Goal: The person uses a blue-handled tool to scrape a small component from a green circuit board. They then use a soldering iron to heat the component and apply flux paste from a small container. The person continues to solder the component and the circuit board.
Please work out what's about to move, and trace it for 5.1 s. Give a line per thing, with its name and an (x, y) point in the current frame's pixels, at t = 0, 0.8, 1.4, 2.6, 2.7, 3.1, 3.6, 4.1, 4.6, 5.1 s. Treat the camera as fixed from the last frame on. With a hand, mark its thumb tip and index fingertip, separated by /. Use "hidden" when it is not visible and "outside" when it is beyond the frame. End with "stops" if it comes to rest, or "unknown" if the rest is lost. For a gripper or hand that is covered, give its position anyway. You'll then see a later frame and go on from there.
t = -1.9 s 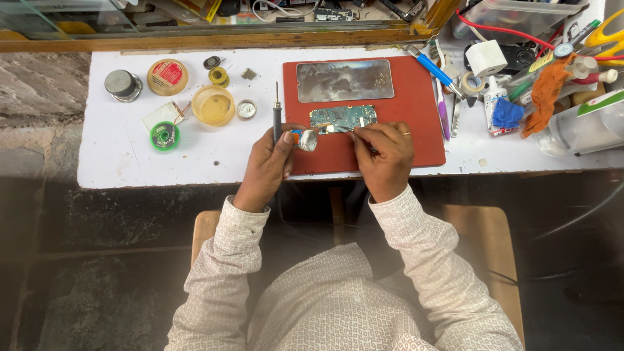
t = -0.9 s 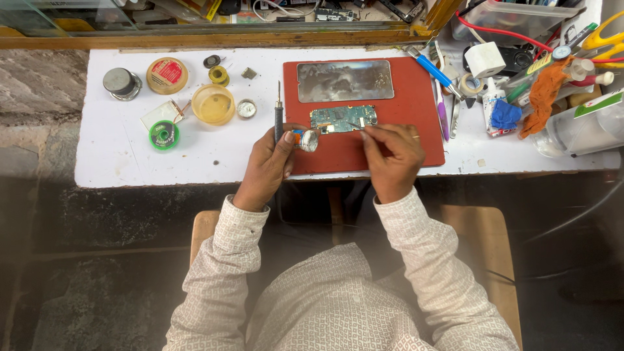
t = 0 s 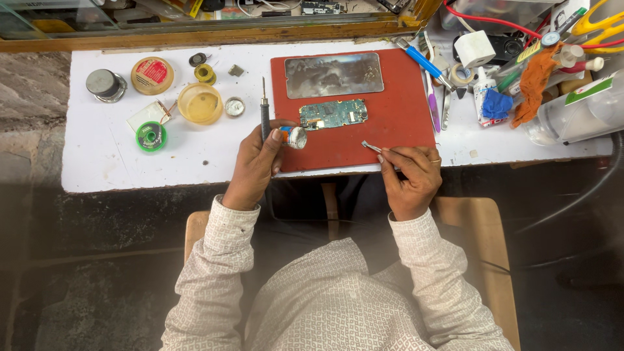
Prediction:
soldering iron with dark handle: (265, 120) (266, 119) (266, 120) (265, 118) (266, 118) (258, 117) (253, 116) (253, 116) (254, 116) (265, 121)
silver scalpel blade: (374, 148) (376, 148) (374, 148) hidden hidden (405, 106) stops
left hand: (278, 131)/(294, 129) (278, 130)/(294, 129) (278, 129)/(294, 129) (279, 129)/(295, 126) (280, 129)/(295, 127) (281, 131)/(286, 121) (278, 129)/(282, 121) (278, 129)/(283, 120) (280, 128)/(283, 120) (291, 138)/(295, 128)
right hand: (381, 155)/(384, 150) (384, 153)/(386, 148) (386, 153)/(385, 150) (397, 144)/(402, 140) (398, 141)/(402, 139) (406, 115)/(412, 112) (371, 145)/(371, 136) (373, 144)/(378, 138) (375, 152)/(377, 146) (298, 145)/(302, 111)

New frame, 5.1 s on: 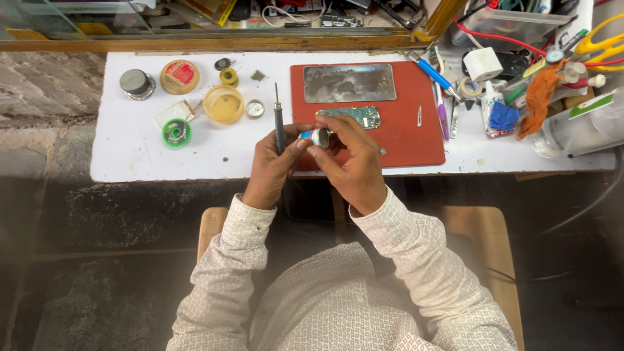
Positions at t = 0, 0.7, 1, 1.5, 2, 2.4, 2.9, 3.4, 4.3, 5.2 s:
soldering iron with dark handle: (280, 125) (170, 143) (184, 150) (379, 196) (458, 203) (433, 186) (439, 183) (424, 193) (429, 188) (420, 183)
small solder paste container with orange and blue label: (315, 137) (248, 139) (214, 139) stops
left hand: (304, 142)/(308, 133) (186, 132)/(212, 140) (187, 151)/(227, 154) (399, 205)/(396, 233) (362, 159)/(357, 158) (368, 162)/(361, 159) (371, 164)/(365, 163) (369, 163)/(366, 163) (371, 164)/(364, 164) (370, 161)/(361, 159)
right hand: (312, 148)/(317, 116) (218, 145)/(215, 138) (299, 286)/(305, 278) (379, 264)/(397, 220) (488, 215)/(471, 204) (437, 189)/(437, 179) (449, 183)/(443, 180) (416, 198)/(423, 188) (439, 183)/(435, 183) (432, 177)/(426, 177)

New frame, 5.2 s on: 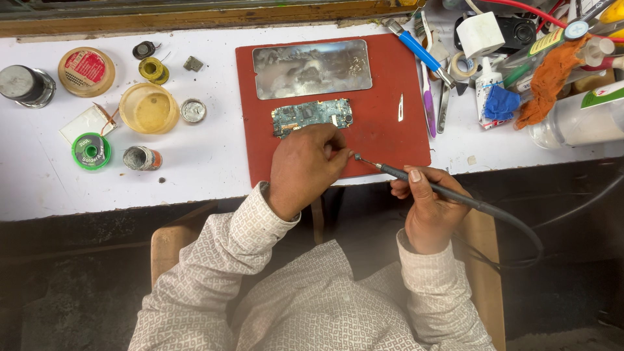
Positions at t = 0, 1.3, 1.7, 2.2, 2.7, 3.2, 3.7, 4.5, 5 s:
left hand: (347, 152)/(336, 151) (345, 159)/(348, 157) stops

